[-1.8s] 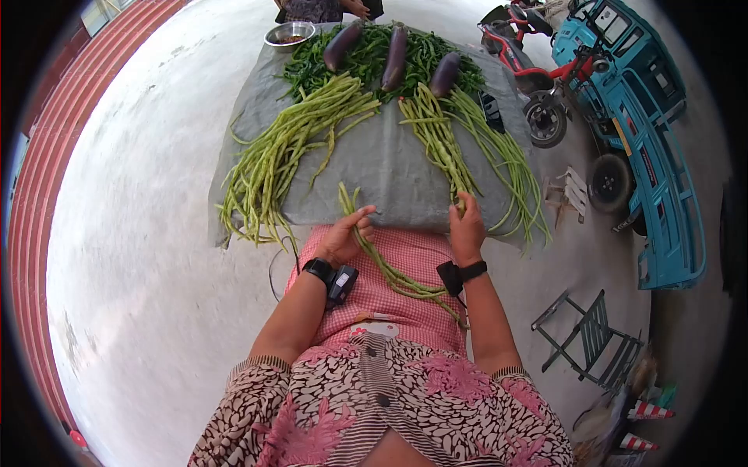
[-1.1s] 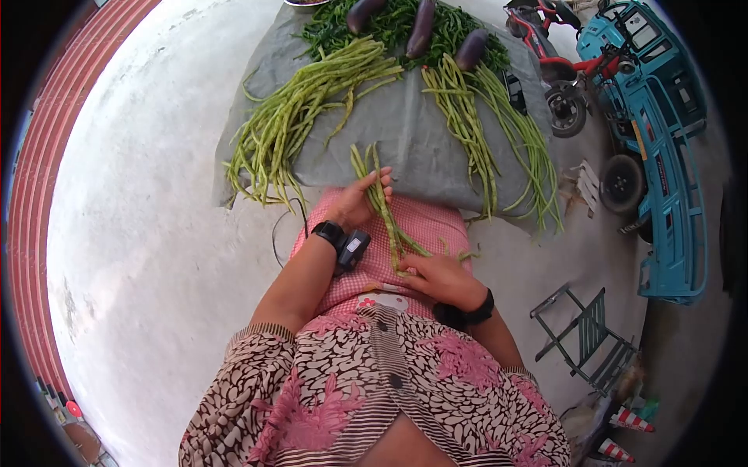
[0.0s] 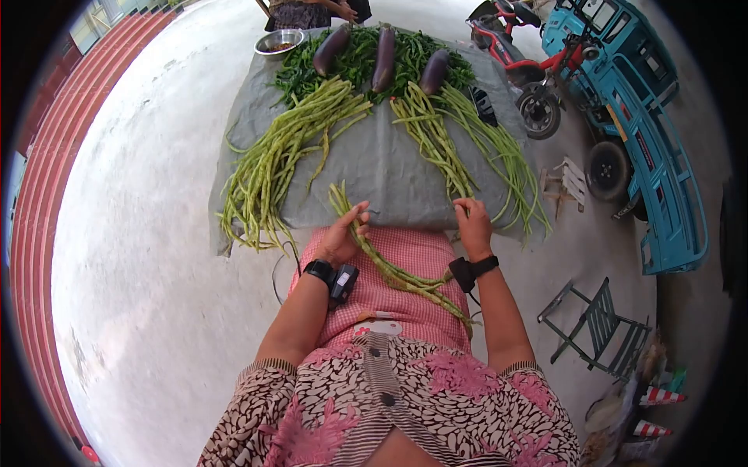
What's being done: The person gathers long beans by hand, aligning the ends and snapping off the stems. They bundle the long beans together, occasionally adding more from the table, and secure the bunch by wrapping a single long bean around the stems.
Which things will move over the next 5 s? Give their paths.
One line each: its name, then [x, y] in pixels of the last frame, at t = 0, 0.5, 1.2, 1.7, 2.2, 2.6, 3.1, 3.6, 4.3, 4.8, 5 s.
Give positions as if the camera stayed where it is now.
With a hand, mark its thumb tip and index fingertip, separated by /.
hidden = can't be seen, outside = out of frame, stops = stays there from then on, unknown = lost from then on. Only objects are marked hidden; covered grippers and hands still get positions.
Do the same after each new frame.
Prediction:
bunch of long green beans: [376, 259] [365, 243] [377, 260] [374, 264] [369, 263] [373, 260] [371, 250] [373, 251] [370, 244] [388, 259] [390, 268]
curved long green bean: hidden [389, 184] [374, 199] [376, 186] [404, 184] [431, 142] hidden hidden hidden hidden hidden
left hand: [355, 208]/[366, 204] [366, 214]/[382, 215] [356, 207]/[367, 203] [357, 208]/[365, 215] [364, 211]/[377, 204] [357, 206]/[370, 201] [352, 208]/[365, 201] [354, 206]/[375, 207] [356, 208]/[362, 212] [347, 205]/[356, 211] [328, 202]/[336, 204]
right hand: [456, 211]/[462, 195] [366, 271]/[368, 251] [407, 325]/[400, 311] [400, 196]/[397, 198] [437, 151]/[429, 153] [419, 178]/[420, 178] [380, 251]/[385, 246] [390, 246]/[392, 240] [370, 267]/[377, 238] [425, 314]/[424, 290] [460, 339]/[454, 323]

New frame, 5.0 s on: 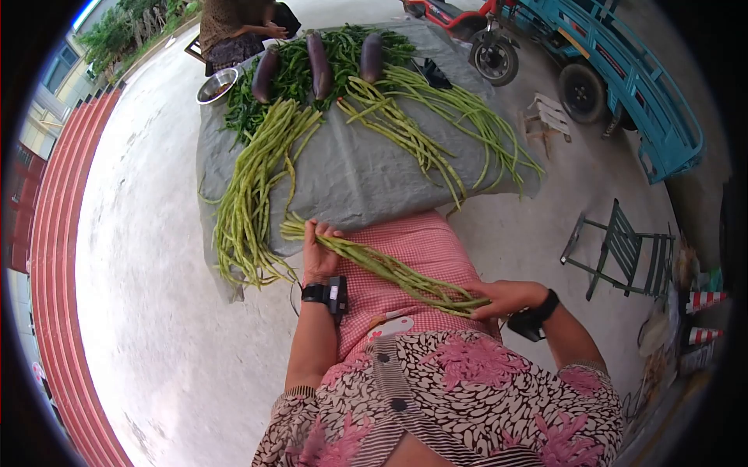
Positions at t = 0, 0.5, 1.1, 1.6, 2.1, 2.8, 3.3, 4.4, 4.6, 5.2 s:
bunch of long green beans: [383, 266] [376, 268] [369, 267] [356, 258] stops
long green bean: hidden hidden [370, 151] [338, 234] hidden hidden hidden hidden hidden hidden
left hand: [307, 222]/[315, 222] [321, 225]/[326, 225] [330, 224]/[335, 221] [324, 224]/[334, 216] [322, 226]/[327, 214] [326, 231]/[341, 226] [326, 229]/[338, 227] [315, 223]/[324, 222] [308, 223]/[318, 219] [317, 223]/[324, 220]
right hand: [473, 316]/[464, 300] [438, 182]/[439, 168] [392, 202]/[391, 190] [393, 292]/[391, 281] [430, 294]/[422, 284] [315, 216]/[314, 210] [310, 207]/[312, 204] [364, 169]/[366, 149] [401, 159]/[407, 142] [389, 175]/[387, 168]

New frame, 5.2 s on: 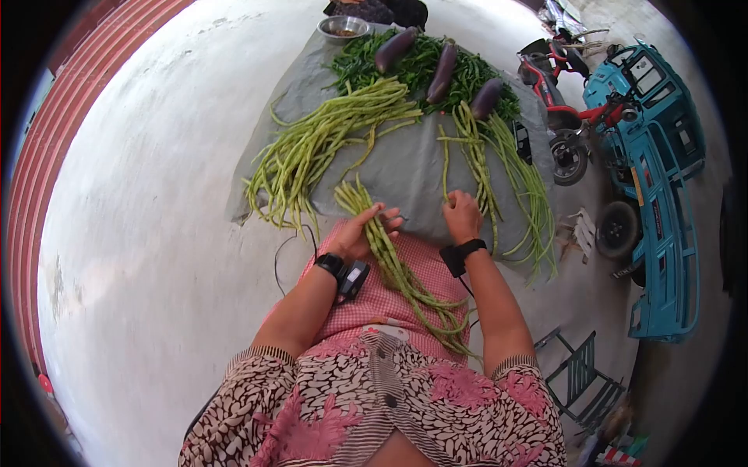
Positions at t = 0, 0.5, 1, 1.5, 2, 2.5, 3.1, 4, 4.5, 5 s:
long green bean: [445, 166] [384, 224] hidden hidden hidden hidden hidden hidden hidden hidden
long green bean: hidden hidden hidden hidden [460, 179] [388, 230] hidden hidden hidden hidden
long green bean: hidden hidden hidden hidden hidden hidden hidden [483, 195] [475, 193] [405, 215]
right hand: [451, 204]/[453, 197] [405, 270]/[401, 257] [419, 278]/[416, 269] [487, 230]/[496, 220] [456, 229]/[461, 219] [408, 319]/[404, 308] [454, 324]/[454, 317] [476, 272]/[483, 263] [457, 230]/[462, 222] [399, 290]/[391, 269]

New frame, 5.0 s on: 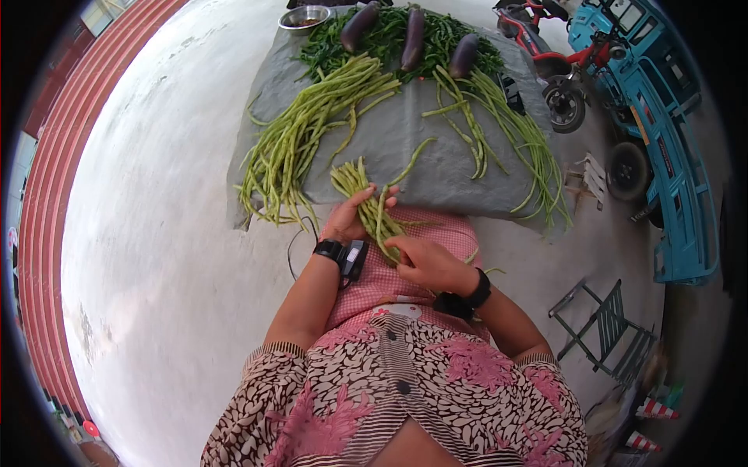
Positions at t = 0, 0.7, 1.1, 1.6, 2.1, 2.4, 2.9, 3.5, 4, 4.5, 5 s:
bunch of long green beans: [381, 229] [394, 233] [394, 237] [399, 239] [396, 238] [396, 239] [391, 235] [401, 239] stops
long green bean: [389, 187] [392, 239] hidden hidden hidden hidden hidden hidden hidden hidden hidden
long green bean: hidden hidden hidden [470, 139] [449, 139] [429, 167] [393, 224] hidden hidden hidden hidden
long green bean: hidden hidden hidden hidden hidden hidden hidden [460, 106] [460, 106] [460, 116] [462, 146]
right hand: [402, 265]/[390, 245] [453, 305]/[442, 281] [460, 311]/[447, 291] [470, 197]/[474, 180] [464, 187]/[469, 180] [431, 201]/[430, 190] [420, 265]/[411, 250] [443, 249]/[438, 239] [483, 156]/[495, 143] [477, 167]/[480, 156] [486, 192]/[489, 186]

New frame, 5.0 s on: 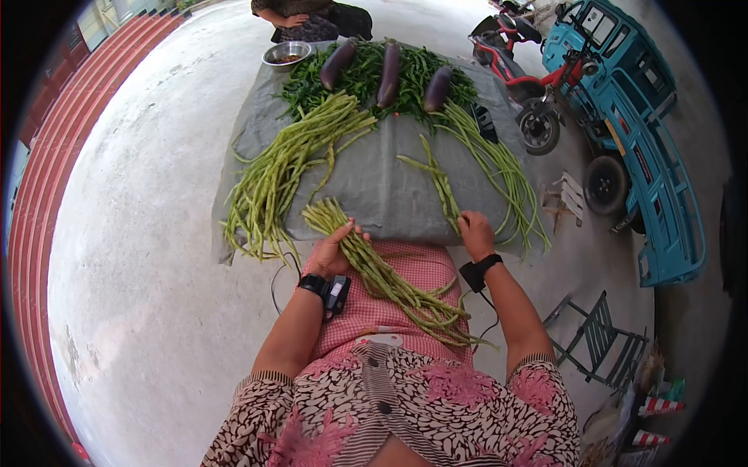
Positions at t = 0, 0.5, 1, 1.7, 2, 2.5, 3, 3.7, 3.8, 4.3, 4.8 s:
long green bean: [436, 179] [349, 218] hidden hidden hidden hidden hidden hidden hidden hidden hidden
long green bean: hidden [431, 183] [431, 183] [431, 183] [433, 180] [355, 226] hidden hidden hidden hidden hidden
long green bean: hidden [440, 194] [440, 194] [440, 194] [440, 194] [440, 194] [440, 194] [433, 190] [414, 201] [378, 243] hidden
right hand: [461, 221]/[464, 215] [385, 253]/[382, 247] [406, 283]/[404, 281] [433, 238]/[435, 224] [444, 220]/[448, 210] [388, 260]/[379, 247] [403, 283]/[399, 272] [442, 217]/[445, 207] [426, 227]/[424, 217] [411, 263]/[404, 247] [404, 296]/[399, 282]

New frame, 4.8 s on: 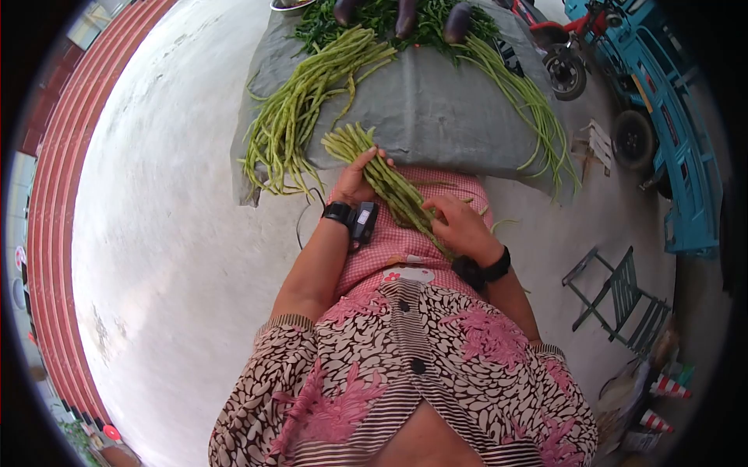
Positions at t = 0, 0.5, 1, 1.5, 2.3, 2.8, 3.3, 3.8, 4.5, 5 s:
bunch of long green beans: [400, 196] [399, 192] [426, 223] [410, 209] stops
left hand: [373, 149]/[380, 154] [371, 152]/[380, 145] [392, 163]/[397, 167] [396, 170]/[411, 170] [406, 173]/[409, 159] [408, 171]/[406, 152] [408, 173]/[407, 156] [411, 173]/[407, 154] [411, 173]/[417, 176] [406, 169]/[413, 168]
right hand: [436, 221]/[430, 206] [422, 164]/[401, 167] [470, 253]/[459, 257] [402, 169]/[408, 161] [418, 157]/[413, 164] [445, 149]/[436, 152] [416, 155]/[412, 157] [448, 147]/[443, 151] [415, 157]/[411, 159] [434, 151]/[430, 157]

